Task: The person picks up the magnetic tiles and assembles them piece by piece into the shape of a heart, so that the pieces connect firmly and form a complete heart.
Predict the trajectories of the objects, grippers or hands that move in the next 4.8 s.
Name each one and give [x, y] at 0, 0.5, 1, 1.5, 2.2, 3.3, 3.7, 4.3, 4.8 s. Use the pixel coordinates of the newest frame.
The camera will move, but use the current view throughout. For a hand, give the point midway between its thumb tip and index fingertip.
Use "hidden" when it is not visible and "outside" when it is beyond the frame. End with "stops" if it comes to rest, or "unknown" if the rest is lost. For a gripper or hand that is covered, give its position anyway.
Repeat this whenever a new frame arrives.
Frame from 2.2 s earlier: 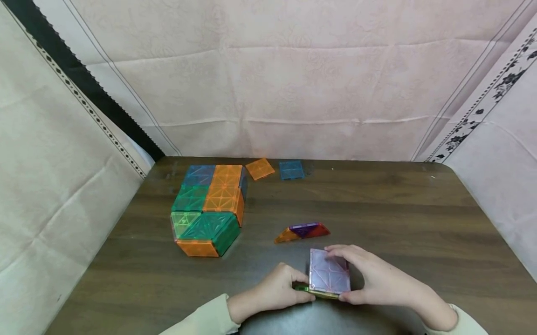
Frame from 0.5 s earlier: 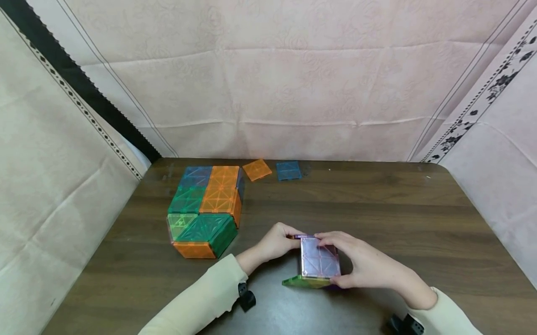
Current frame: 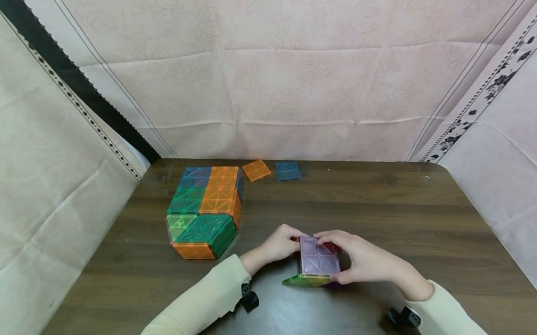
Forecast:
orange, purple and red trapezoid tile panel: [309, 238] [306, 237] [294, 243] [293, 243] [294, 243] hidden hidden hidden hidden
blue square magnetic tile: [288, 171] [288, 171] [288, 171] [288, 171] [296, 175] [288, 239] [287, 255] [289, 258] [289, 259]
left hand: [307, 244] [307, 241] [286, 203] [287, 169] [294, 178] [291, 238] [292, 258] [291, 207] [269, 164]

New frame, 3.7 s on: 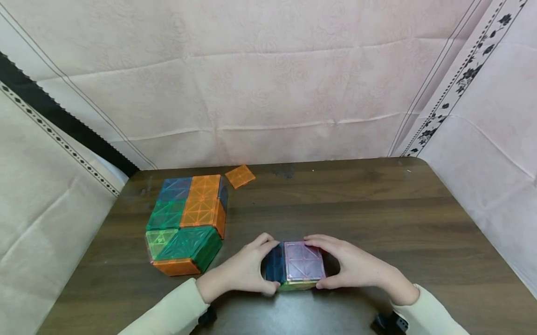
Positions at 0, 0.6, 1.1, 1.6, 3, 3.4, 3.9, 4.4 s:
small tile assembly with lilac square: [303, 264] [302, 265] [302, 265] [302, 265] [303, 265] [304, 265] [301, 266] [291, 269]
blue square magnetic tile: [274, 263] [275, 267] [276, 268] [277, 267] [276, 267] [277, 263] [274, 266] [262, 271]
orange square magnetic tile: [240, 176] [240, 176] [240, 176] [244, 174] [305, 211] stops
left hand: [280, 265] [276, 212] [252, 169] [242, 170] [294, 206] [292, 255] [289, 262] [278, 265]
right hand: [307, 263] [308, 262] [307, 264] [309, 262] [309, 261] [309, 261] [309, 242] [299, 204]

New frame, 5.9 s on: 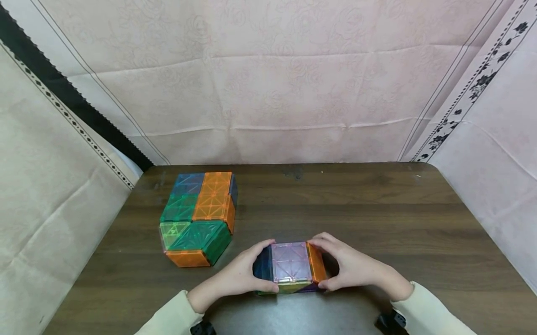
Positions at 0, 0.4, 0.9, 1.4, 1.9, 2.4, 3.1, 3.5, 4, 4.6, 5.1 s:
small tile assembly with lilac square: [291, 266] [290, 266] [291, 264] [294, 254] [296, 261] [296, 268] [297, 268] [297, 261] [300, 257] [300, 251] [294, 237]
orange, purple and red trapezoid tile panel: hidden hidden hidden hidden [291, 238] [292, 243] [293, 245] [292, 240] [293, 239] [292, 235] [285, 221]
blue square magnetic tile: [263, 265] [264, 267] [264, 265] [267, 254] [267, 262] [268, 267] [271, 268] [274, 263] [274, 262] [277, 262] [270, 249]
orange square magnetic tile: [316, 262] [316, 263] [317, 261] [320, 252] [320, 258] [321, 258] [320, 243] [316, 231] [316, 228] hidden hidden
left hand: [275, 262] [266, 266] [267, 264] [269, 252] [263, 244] [264, 251] [264, 255] [264, 255] [265, 255] [260, 243] [176, 188]
right hand: [308, 264] [308, 261] [309, 260] [312, 252] [313, 257] [316, 253] [315, 243] [311, 233] [302, 246] [295, 239] [289, 226]

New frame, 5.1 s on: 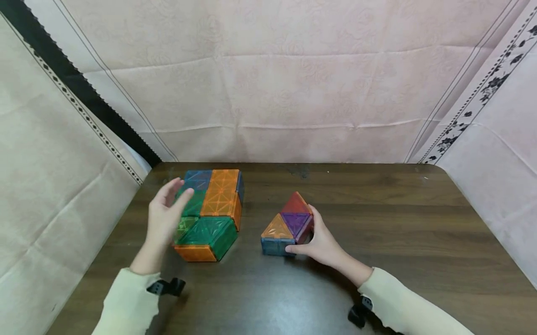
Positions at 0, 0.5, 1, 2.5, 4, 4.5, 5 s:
small tile assembly with lilac square: [300, 235] [288, 220] [273, 208] hidden hidden hidden hidden
orange, purple and red trapezoid tile panel: [291, 220] [279, 207] [263, 197] [294, 198] [303, 192] [295, 190] [282, 191]
blue square magnetic tile: [276, 247] [269, 235] [258, 224] [298, 227] [321, 208] [318, 202] hidden
large multicolored magnetic tile assembly: [207, 214] [207, 214] [207, 215] [253, 231] [279, 238] [281, 237] [299, 240]
left hand: [185, 184] [177, 193] [181, 195] [222, 215] [241, 210] [241, 222] [256, 247]
right hand: [295, 224] [283, 209] [270, 199] [306, 207] [321, 244] [327, 234] [332, 210]

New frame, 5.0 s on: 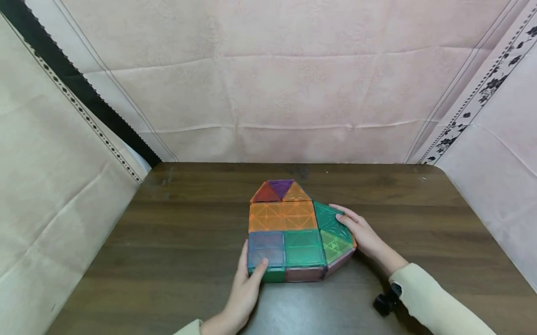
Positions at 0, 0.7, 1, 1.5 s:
orange, purple and red trapezoid tile panel: [281, 191] [271, 197] [271, 197] hidden
left hand: [254, 246] [262, 258] [242, 211] unknown
right hand: [331, 210] [331, 197] [352, 206] unknown

